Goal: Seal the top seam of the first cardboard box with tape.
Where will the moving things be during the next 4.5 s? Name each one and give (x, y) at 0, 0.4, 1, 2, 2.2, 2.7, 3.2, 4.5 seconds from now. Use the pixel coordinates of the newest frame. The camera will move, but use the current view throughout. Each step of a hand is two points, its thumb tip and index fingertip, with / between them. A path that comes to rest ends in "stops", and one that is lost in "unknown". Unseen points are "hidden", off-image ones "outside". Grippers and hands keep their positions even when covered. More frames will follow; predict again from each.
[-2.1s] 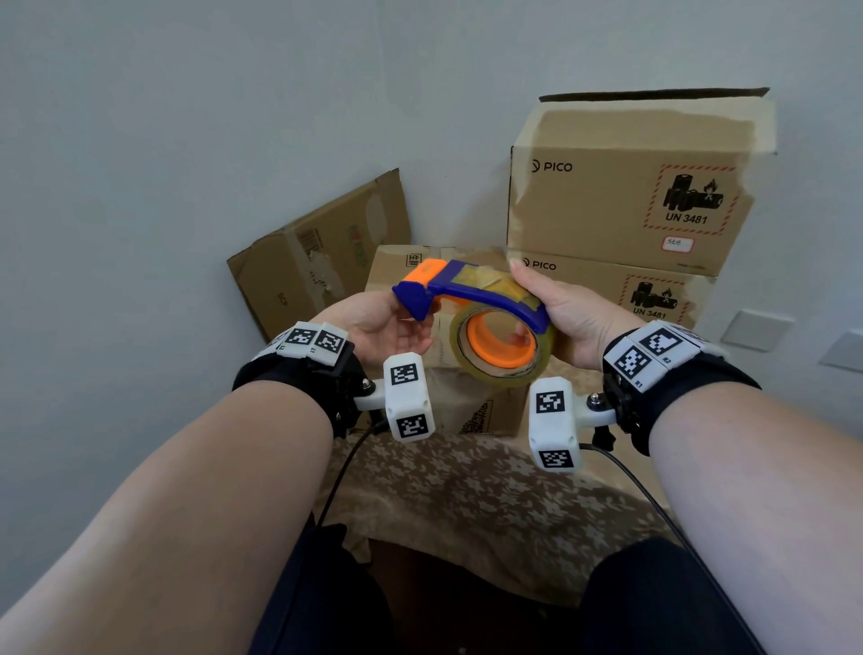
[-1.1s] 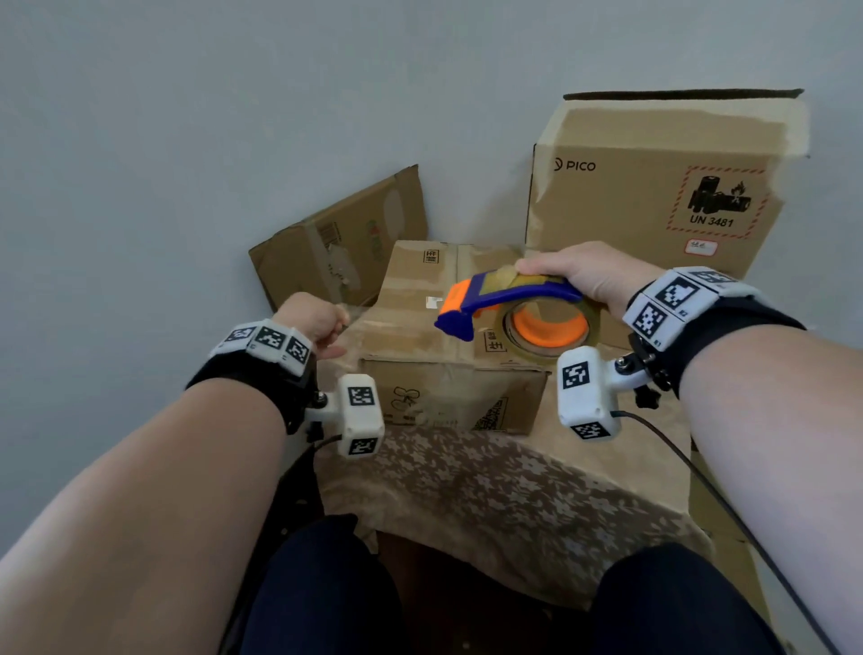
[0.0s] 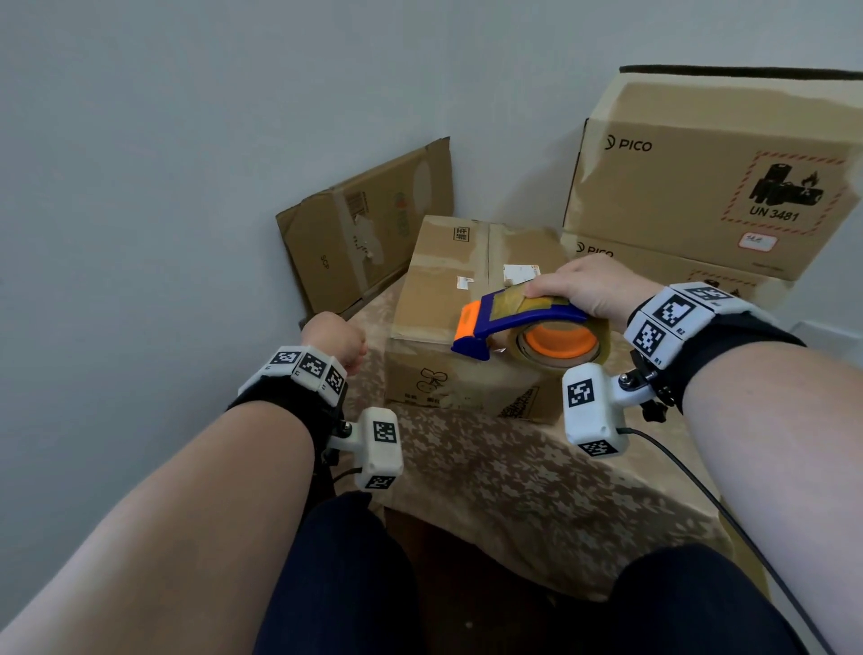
blue and orange tape dispenser: (537, 327) (529, 333) (518, 331) (512, 340) (513, 336) (513, 336) (513, 332) (501, 310)
left hand: (360, 339)/(364, 339) (373, 362)/(375, 365) (368, 337)/(375, 344) (390, 312)/(400, 352) (390, 308)/(397, 356) (423, 312)/(415, 334) (441, 383)/(411, 374) (421, 351)/(427, 300)
right hand: (516, 285)/(538, 310) (538, 286)/(533, 304) (526, 283)/(533, 308) (524, 287)/(535, 313) (527, 288)/(537, 313) (526, 285)/(536, 313) (527, 284)/(537, 311) (489, 265)/(514, 288)

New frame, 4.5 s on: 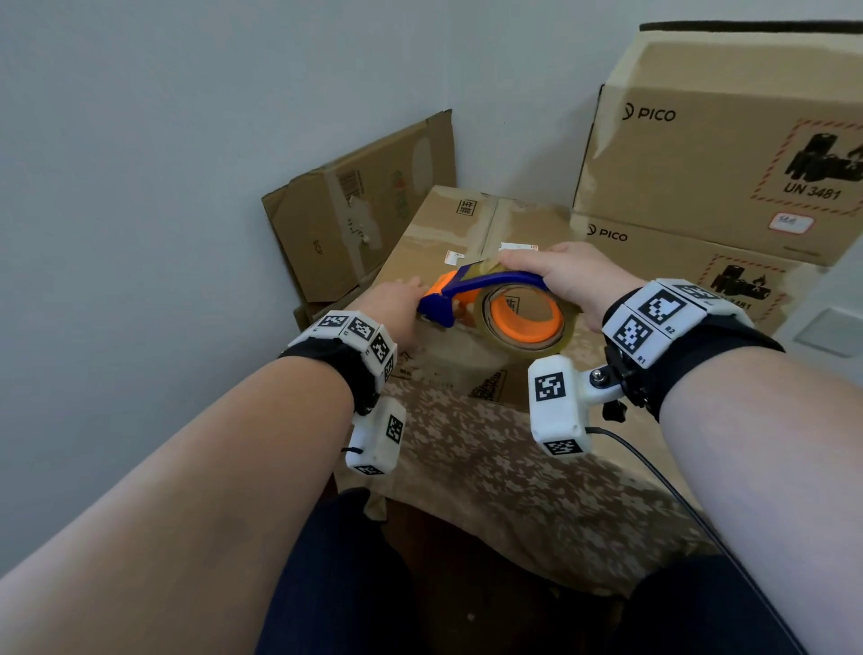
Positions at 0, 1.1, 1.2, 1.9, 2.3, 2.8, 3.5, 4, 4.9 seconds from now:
blue and orange tape dispenser: (504, 303) (587, 298) (586, 296) (472, 297) (473, 299) (490, 296) (519, 314) (516, 326) (567, 345)
taped cardboard box with white labels: (469, 277) (482, 279) (482, 278) (445, 253) (449, 252) (451, 250) (455, 257) (453, 261) (461, 265)
left hand: (418, 345)/(425, 290) (445, 345)/(437, 281) (451, 340)/(439, 278) (407, 324)/(405, 286) (416, 331)/(422, 275) (418, 334)/(422, 263) (417, 339)/(426, 263) (450, 357)/(458, 277) (453, 360)/(454, 275)
right hand: (491, 252)/(519, 278) (570, 266)/(586, 278) (568, 262)/(581, 278) (461, 253)/(473, 290) (458, 260)/(467, 282) (471, 272)/(483, 285) (492, 291)/(516, 306) (497, 303)/(514, 319) (548, 319)/(557, 338)

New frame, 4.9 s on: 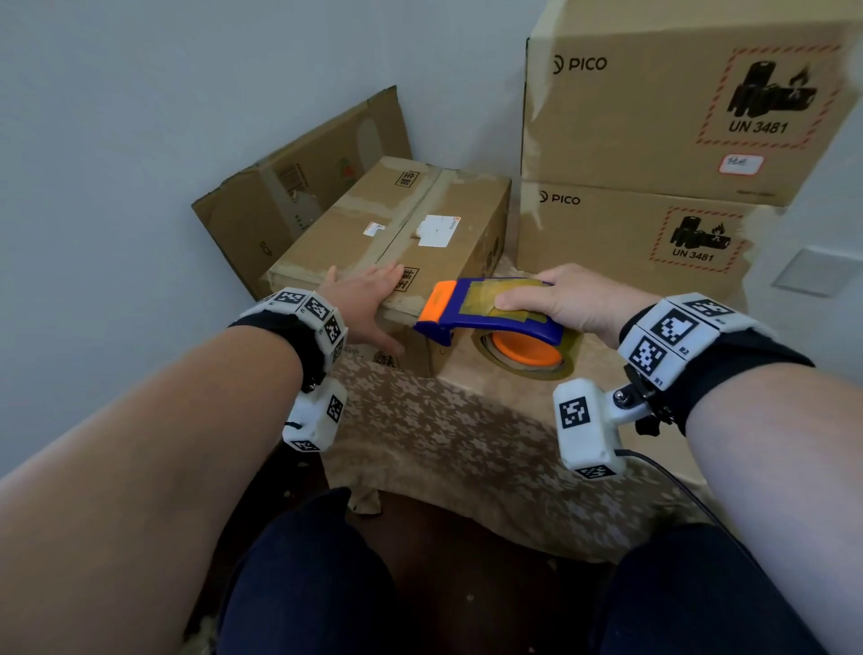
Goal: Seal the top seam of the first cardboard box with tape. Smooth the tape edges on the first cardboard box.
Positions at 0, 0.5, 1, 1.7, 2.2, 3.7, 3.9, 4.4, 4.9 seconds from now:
blue and orange tape dispenser: (502, 324) (506, 336) (577, 349) (544, 353) (530, 372) (529, 356) stops
taped cardboard box with white labels: (398, 251) (397, 249) (412, 251) (408, 251) (399, 253) (392, 261) (401, 267) (406, 266) (409, 268)
left hand: (406, 351)/(401, 262) (433, 361)/(435, 265) (433, 366)/(432, 267) (438, 338)/(429, 271) (443, 307)/(437, 266) (451, 316)/(448, 314) (480, 324)/(473, 328) (458, 311)/(457, 291) (474, 331)/(478, 281)
right hand: (486, 298)/(504, 316) (485, 311)/(503, 330) (535, 314)/(542, 334) (501, 319)/(538, 347) (507, 332)/(516, 330) (489, 332)/(476, 298) (501, 345)/(464, 305) (474, 347)/(471, 301) (462, 352)/(473, 310)

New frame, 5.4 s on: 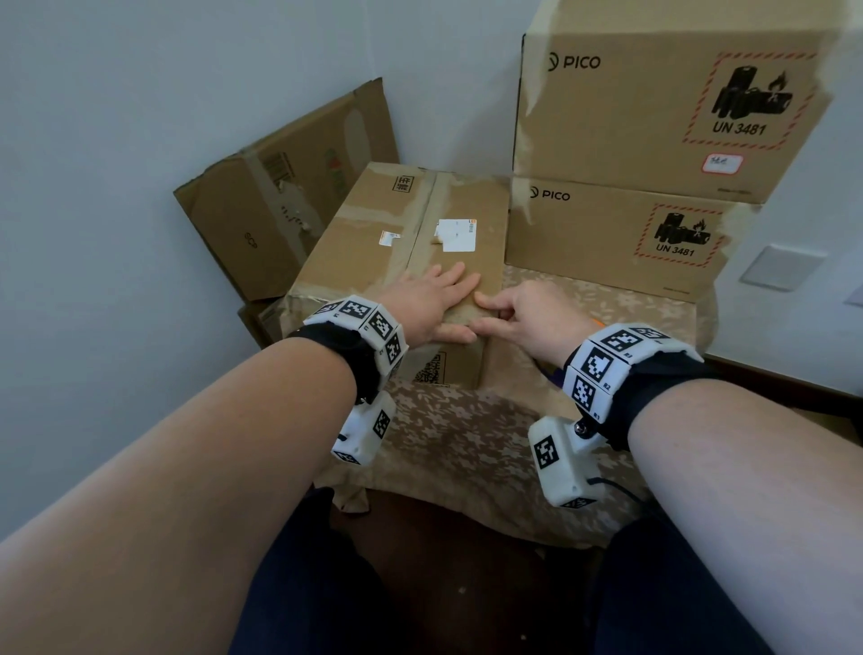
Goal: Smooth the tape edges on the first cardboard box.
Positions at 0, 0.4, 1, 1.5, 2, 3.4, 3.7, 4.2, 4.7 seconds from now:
taped cardboard box with white labels: (407, 259) (409, 257) (431, 268) (432, 268) (433, 268) (427, 256) stops
left hand: (475, 337)/(476, 274) (471, 350)/(474, 272) (417, 306)/(404, 273) (442, 312)/(429, 265) (441, 336)/(417, 257) (347, 327)/(374, 274) (350, 332)/(376, 274) (370, 317)/(379, 271) (371, 317)/(379, 278)
right hand: (469, 322)/(470, 303) (480, 332)/(474, 300) (472, 291)/(489, 285) (453, 306)/(453, 269) (452, 332)/(453, 268) (379, 329)/(381, 284) (369, 311)/(384, 288) (370, 307)/(386, 285) (385, 307)/(389, 277)

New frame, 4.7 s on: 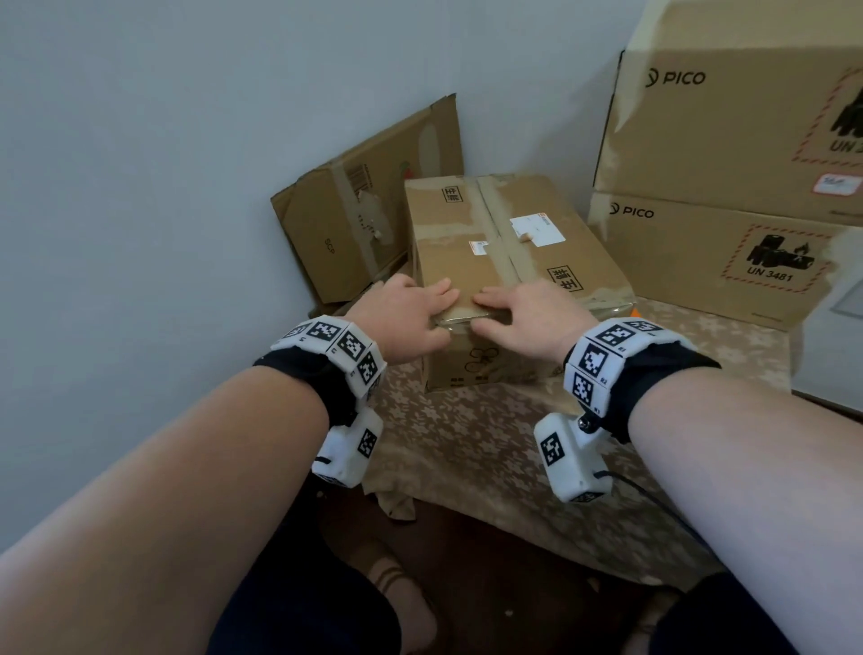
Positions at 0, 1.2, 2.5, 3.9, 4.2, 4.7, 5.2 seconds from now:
taped cardboard box with white labels: (510, 270) (513, 272) (495, 306) (471, 291) (472, 290) (474, 292) (468, 299)
left hand: (453, 327)/(459, 289) (457, 334)/(477, 288) (580, 404)/(582, 329) (551, 341)/(558, 306) (556, 339)/(561, 301) (541, 327)/(540, 304) (508, 317)/(513, 324)
right hand: (469, 317)/(469, 288) (502, 318)/(505, 274) (631, 363)/(632, 314) (566, 379)/(597, 373) (555, 352)/(603, 356) (567, 362)/(594, 361) (577, 366)/(577, 353)

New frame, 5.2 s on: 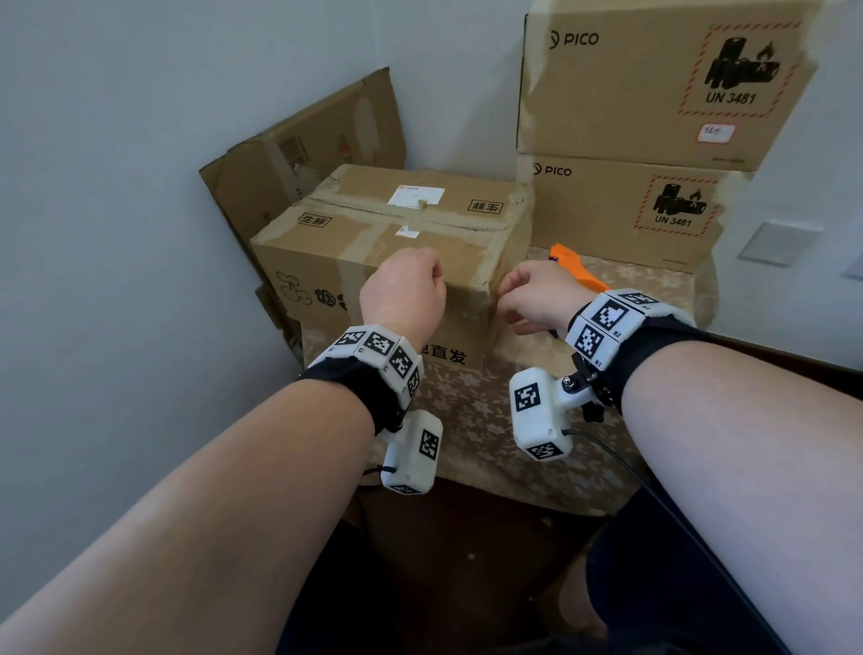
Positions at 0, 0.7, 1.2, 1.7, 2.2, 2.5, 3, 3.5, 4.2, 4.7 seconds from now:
left hand: (433, 266)/(439, 274) (454, 321)/(458, 329) (457, 327)/(463, 330) (450, 344)/(453, 344) (471, 327)/(471, 329) (464, 319)/(467, 330) (427, 318)/(433, 322) (420, 269)/(426, 275) (471, 272)/(467, 280) (473, 279)/(469, 288)
right hand: (500, 308)/(498, 296) (476, 299)/(456, 278) (476, 301)/(457, 282) (477, 296)/(457, 280) (477, 297)/(457, 278) (474, 299)/(456, 281) (466, 320)/(467, 279) (473, 316)/(469, 277) (476, 326)/(472, 272) (476, 328)/(471, 276)

